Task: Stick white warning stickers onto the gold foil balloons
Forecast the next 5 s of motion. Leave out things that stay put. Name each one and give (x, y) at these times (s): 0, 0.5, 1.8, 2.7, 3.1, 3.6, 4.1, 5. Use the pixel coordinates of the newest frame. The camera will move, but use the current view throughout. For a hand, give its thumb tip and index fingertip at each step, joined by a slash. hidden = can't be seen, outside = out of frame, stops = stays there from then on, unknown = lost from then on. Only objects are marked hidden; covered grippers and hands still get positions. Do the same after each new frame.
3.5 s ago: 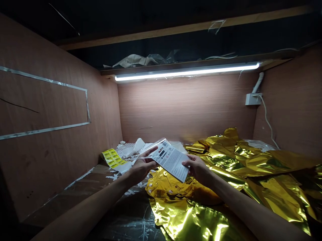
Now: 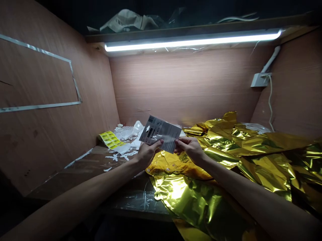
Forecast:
clear packet with printed card: (160, 134) (157, 134) (164, 138) (163, 138) (164, 138) (162, 137) (159, 135) (151, 132)
left hand: (164, 140)/(163, 139) (156, 134)/(156, 131) (162, 139)/(163, 137) (160, 138)/(161, 137) (161, 138)/(162, 137) (160, 138)/(160, 136) (158, 137)/(158, 135) (166, 141)/(165, 138)
right hand: (175, 141)/(174, 146) (172, 142)/(171, 139) (178, 146)/(178, 147) (179, 139)/(179, 136) (179, 139)/(181, 137) (181, 138)/(183, 134) (176, 142)/(177, 144) (165, 141)/(167, 146)

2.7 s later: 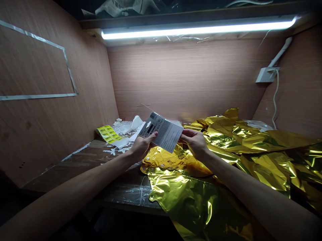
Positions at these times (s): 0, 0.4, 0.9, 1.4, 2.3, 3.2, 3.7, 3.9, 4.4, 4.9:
clear packet with printed card: (162, 133) (162, 132) (161, 131) (158, 130) (149, 126) (167, 130) (178, 115) (181, 114) (205, 122) (191, 118)
left hand: (159, 133)/(160, 132) (159, 133)/(160, 132) (158, 133)/(159, 131) (157, 131)/(156, 130) (165, 136)/(164, 133) (174, 136)/(172, 139) (185, 119)/(181, 120) (190, 118)/(186, 117) (212, 123)/(211, 124) (195, 119)/(194, 119)
right hand: (178, 134)/(178, 131) (178, 135)/(180, 132) (180, 133)/(182, 129) (175, 137)/(176, 140) (164, 136)/(165, 141) (236, 118)/(238, 116) unknown

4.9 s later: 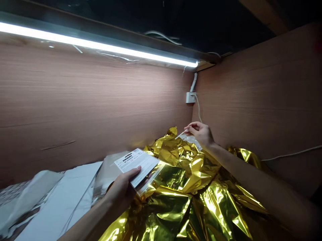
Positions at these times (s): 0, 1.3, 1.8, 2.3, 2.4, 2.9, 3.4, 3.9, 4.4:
clear packet with printed card: (138, 167) hidden outside outside outside outside outside outside outside
thin white straw: (183, 133) outside outside outside outside outside outside hidden hidden
right hand: (184, 126)/(187, 128) outside unknown

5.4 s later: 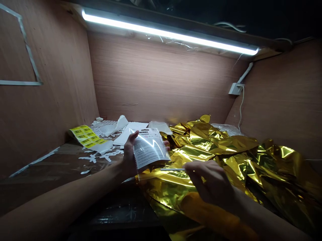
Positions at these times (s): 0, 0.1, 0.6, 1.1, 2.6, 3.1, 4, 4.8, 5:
clear packet with printed card: (150, 148) (150, 147) (151, 149) (153, 152) (157, 155) (161, 154) (164, 160) (163, 163) (164, 163)
thin white straw: (173, 169) (177, 165) (171, 156) hidden hidden hidden hidden hidden hidden
left hand: (141, 132)/(162, 139) (141, 132)/(162, 138) (143, 134)/(161, 138) (145, 135)/(165, 142) (155, 142)/(162, 148) (164, 152)/(165, 153) (159, 172)/(160, 166) (157, 182)/(153, 176) (157, 182)/(154, 176)
right hand: (191, 172)/(185, 173) (196, 169)/(191, 170) (182, 163)/(178, 169) (176, 167)/(166, 151) (158, 174)/(164, 174) (163, 175)/(166, 176) (165, 177)/(166, 183) (157, 187)/(156, 194) (160, 191)/(160, 199)

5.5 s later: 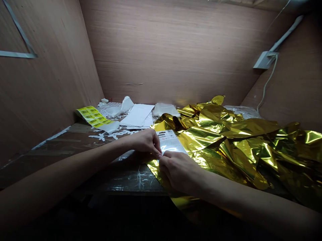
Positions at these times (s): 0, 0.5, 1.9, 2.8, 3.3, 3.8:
left hand: (161, 160)/(159, 154) (161, 162)/(159, 155) (163, 156)/(162, 157) (153, 154)/(162, 159) (150, 141)/(157, 139) unknown
right hand: (165, 168)/(165, 172) (208, 110)/(207, 116) (185, 150)/(186, 153) (185, 154)/(185, 153) unknown

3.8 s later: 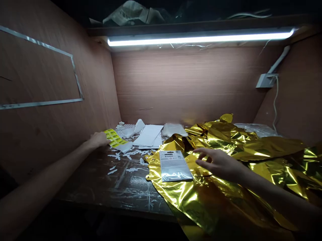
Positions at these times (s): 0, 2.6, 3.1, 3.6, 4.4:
clear packet with printed card: (175, 165) (112, 140) (109, 142) stops

